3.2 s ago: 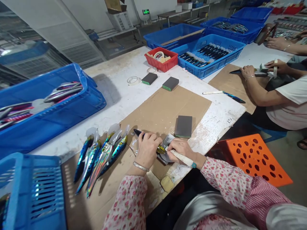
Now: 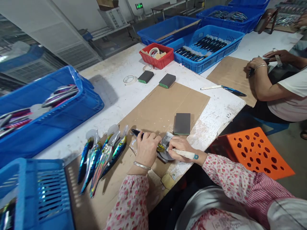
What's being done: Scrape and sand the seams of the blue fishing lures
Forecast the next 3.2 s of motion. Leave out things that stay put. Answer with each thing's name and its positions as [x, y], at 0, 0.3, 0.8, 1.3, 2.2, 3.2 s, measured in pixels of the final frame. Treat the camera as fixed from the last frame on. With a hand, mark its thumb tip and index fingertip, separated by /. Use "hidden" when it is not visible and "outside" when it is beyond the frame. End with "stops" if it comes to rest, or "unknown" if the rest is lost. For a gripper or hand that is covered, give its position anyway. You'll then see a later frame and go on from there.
white-handled scraper knife: [183, 153] [184, 152] [183, 150] [182, 150] [185, 144] [183, 151]

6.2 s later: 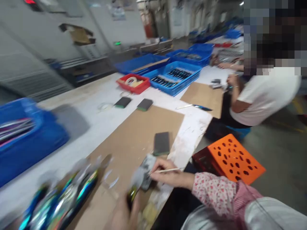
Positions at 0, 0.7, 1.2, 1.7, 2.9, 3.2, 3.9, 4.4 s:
blue fishing lure with clear lip: [130, 203] [136, 216] [137, 215] [137, 215] outside outside [122, 205] [120, 201]
white-handled scraper knife: [166, 171] [161, 193] [162, 195] [164, 193] [164, 174] [159, 174] [161, 145] [152, 150]
left hand: [139, 193]/[134, 192] [141, 195]/[135, 196] [142, 197]/[137, 196] [142, 196]/[138, 199] [135, 199]/[140, 196] [146, 206]/[139, 195] [146, 185]/[148, 174] [148, 183]/[148, 177]
right hand: [148, 180]/[153, 177] [146, 188]/[149, 189] [146, 190]/[150, 192] [147, 194]/[150, 193] [149, 173]/[149, 171] [145, 176]/[144, 169] [151, 161]/[153, 163] [147, 163]/[151, 167]

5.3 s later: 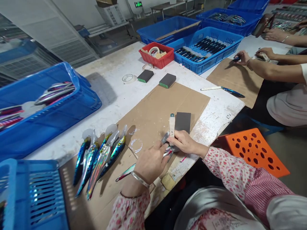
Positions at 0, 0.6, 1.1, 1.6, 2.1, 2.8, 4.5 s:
white-handled scraper knife: [172, 128] [172, 127] [173, 128] [172, 128] [192, 127] [181, 154] [183, 154]
left hand: [167, 154]/[168, 149] [167, 154]/[168, 150] [166, 154]/[168, 150] [166, 155]/[167, 150] [164, 152]/[165, 148] [160, 144]/[161, 148] [160, 145]/[161, 149]
right hand: [167, 139]/[174, 142] [167, 138]/[173, 143] [167, 137]/[174, 142] [167, 138]/[174, 143] [178, 132]/[176, 135] [165, 149]/[171, 149] [166, 149]/[171, 150]

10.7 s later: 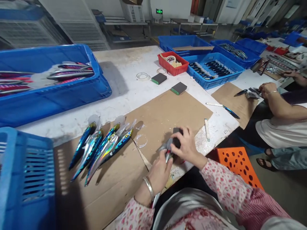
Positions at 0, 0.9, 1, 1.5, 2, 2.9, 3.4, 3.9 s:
blue fishing lure with clear lip: [162, 175] [163, 174] [163, 174] [162, 175] [164, 169] [151, 161] stops
dark gray sanding sponge: [177, 139] [177, 139] [178, 129] [176, 140] [176, 121] [181, 127] [179, 130] [165, 132]
left hand: [172, 156]/[169, 151] [172, 156]/[170, 151] [171, 156]/[169, 150] [171, 156]/[169, 151] [170, 158]/[167, 151] [164, 156]/[166, 144] [165, 156]/[163, 149] [164, 155]/[162, 147]
right hand: [173, 139]/[173, 133] [173, 140]/[172, 134] [173, 139]/[173, 133] [171, 139]/[171, 132] [172, 127]/[173, 122] [178, 133]/[178, 125] [172, 138]/[170, 132] [167, 138]/[165, 130]

